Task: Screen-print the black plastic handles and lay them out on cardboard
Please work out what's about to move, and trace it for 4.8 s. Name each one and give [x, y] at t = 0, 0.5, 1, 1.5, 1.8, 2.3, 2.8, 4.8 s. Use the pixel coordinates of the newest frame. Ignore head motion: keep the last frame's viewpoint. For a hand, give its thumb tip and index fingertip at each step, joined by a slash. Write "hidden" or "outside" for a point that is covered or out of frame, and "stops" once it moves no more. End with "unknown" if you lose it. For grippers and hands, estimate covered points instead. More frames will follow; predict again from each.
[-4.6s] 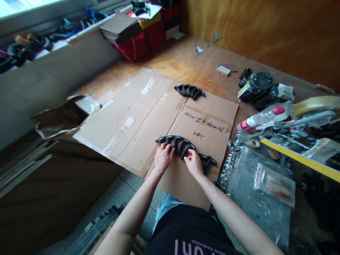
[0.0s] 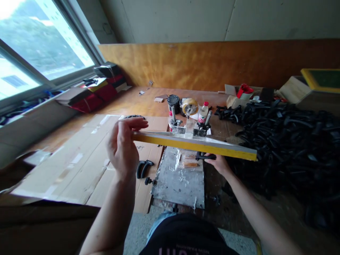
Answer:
screen-printing frame with yellow edge: [191, 142] [193, 139] [186, 167] [184, 174] [184, 175] [184, 173] [184, 174] [200, 140]
small ink squeegee: [190, 127] [190, 127] [190, 127] [189, 144] [194, 147] [181, 150] [180, 159] [179, 130]
black plastic handle: [205, 157] [187, 159] hidden hidden hidden hidden hidden hidden
left hand: [124, 123]/[142, 122] [128, 122]/[151, 123] [154, 148]/[158, 146] [161, 168]/[164, 167] stops
right hand: [208, 158]/[207, 154] [186, 162]/[184, 159] unknown

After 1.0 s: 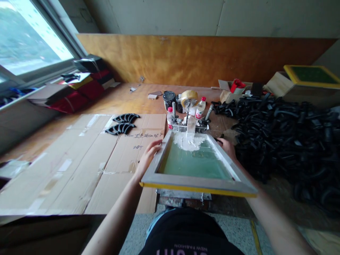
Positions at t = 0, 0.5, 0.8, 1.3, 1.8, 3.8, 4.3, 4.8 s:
screen-printing frame with yellow edge: [192, 161] [189, 169] [189, 170] [188, 168] [189, 169] [202, 135] [202, 135] [193, 167]
small ink squeegee: [191, 126] [192, 139] [196, 142] [186, 146] [187, 154] [193, 124] stops
black plastic handle: hidden hidden hidden hidden hidden [219, 153] [191, 153] hidden
left hand: [159, 146]/[162, 143] [167, 166]/[167, 165] stops

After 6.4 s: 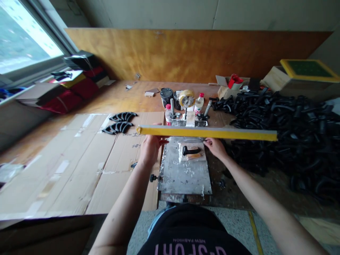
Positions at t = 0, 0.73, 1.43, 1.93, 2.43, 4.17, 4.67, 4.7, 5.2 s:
screen-printing frame with yellow edge: [202, 132] [199, 130] [200, 126] [189, 165] [189, 165] [199, 128] [199, 128] [199, 128] [192, 163]
small ink squeegee: [190, 119] [190, 119] [190, 119] [192, 130] [192, 151] [193, 116] stops
black plastic handle: [191, 151] [159, 162] [130, 172] stops
black plastic handle: hidden [223, 158] [191, 150] hidden hidden [124, 179] stops
black plastic handle: hidden hidden hidden hidden hidden [229, 164] [195, 152] [194, 152] hidden
right hand: [202, 147]/[202, 140] [225, 159]/[221, 156] [192, 155]/[188, 151] [196, 134]/[197, 123] [194, 153]/[191, 155] [226, 165]/[228, 160] [196, 153]/[195, 151] [195, 153]/[194, 151] [214, 137]/[211, 132]

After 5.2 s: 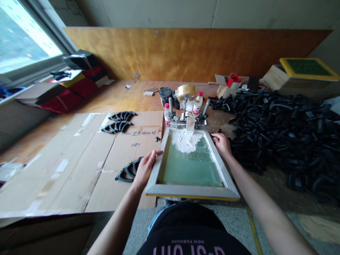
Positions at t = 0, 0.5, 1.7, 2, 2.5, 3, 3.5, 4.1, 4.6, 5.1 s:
screen-printing frame with yellow edge: [190, 161] [187, 163] [200, 136] [194, 134] stops
small ink squeegee: [190, 124] [187, 145] [190, 119] stops
black plastic handle: [142, 165] [142, 165] [142, 165] [142, 165] [140, 164] [135, 164] [133, 163] [121, 136] [124, 139] [124, 139]
black plastic handle: [135, 168] [135, 168] [135, 168] [135, 168] [133, 169] [128, 167] [126, 164] [115, 137] [118, 139] [118, 139]
black plastic handle: [129, 171] [129, 171] [129, 171] [129, 171] [129, 171] [129, 171] [122, 165] [111, 138] [113, 140] [113, 140]
black plastic handle: [123, 176] [123, 176] [123, 176] [123, 176] [123, 176] [123, 176] [113, 167] [104, 140] [108, 142] [108, 142]
black plastic handle: hidden hidden [187, 150] [170, 154] [105, 192] [106, 181] [101, 171] [98, 144] [102, 144] [102, 144]
left hand: [156, 152]/[162, 151] [164, 163]/[163, 158] [148, 128]/[160, 128] [168, 157]/[176, 159] [112, 186]/[121, 192] [114, 179]/[119, 185] [132, 173]/[125, 168] [121, 142]/[115, 142] [132, 160]/[122, 158] [133, 170]/[126, 168]
right hand: [212, 135]/[209, 131] [189, 147]/[187, 149] unknown

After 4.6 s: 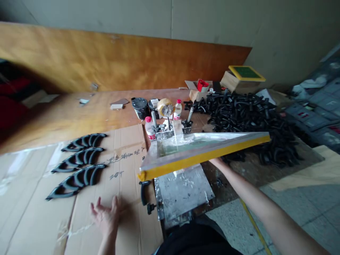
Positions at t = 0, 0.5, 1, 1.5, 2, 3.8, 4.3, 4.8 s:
screen-printing frame with yellow edge: [199, 149] [199, 149] [199, 149] [195, 168] [188, 177] [195, 145] [195, 145] [191, 174]
small ink squeegee: [178, 130] [178, 130] [178, 130] [178, 130] [180, 151] [193, 135] stops
black plastic handle: hidden hidden [185, 161] hidden hidden [136, 197] [140, 199] [140, 199]
black plastic handle: hidden hidden hidden hidden hidden [222, 147] [189, 158] hidden
left hand: [117, 198]/[100, 201] [124, 212]/[112, 213] [140, 167]/[134, 161] [151, 172]/[157, 170] [163, 186]/[158, 180] [139, 193]/[142, 200] [144, 163]/[146, 168] [156, 177]/[160, 174]
right hand: [197, 149]/[198, 145] [207, 146]/[204, 145] [186, 164]/[182, 163] [202, 143]/[199, 144] [183, 154]/[181, 155] [217, 145]/[218, 144] [191, 160]/[187, 158] [201, 147]/[196, 145]

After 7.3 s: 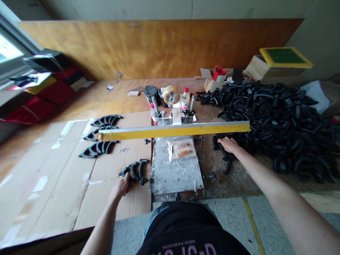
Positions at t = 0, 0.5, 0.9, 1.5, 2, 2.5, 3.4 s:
screen-printing frame with yellow edge: [174, 130] [185, 128] [184, 162] [181, 163] [181, 164] [189, 138] [187, 128]
small ink squeegee: [177, 115] [177, 115] [177, 115] [173, 149] [175, 149] [176, 117] [176, 117]
black plastic handle: [219, 142] [179, 149] hidden hidden hidden [180, 152] [120, 181]
left hand: [129, 175]/[129, 186] [132, 130]/[138, 132] [143, 155]/[150, 155] [155, 164]/[154, 159] [154, 164]/[153, 158] [132, 135]/[143, 132] [120, 181]/[126, 190]
right hand: [223, 144]/[219, 144] [177, 152]/[177, 150] unknown

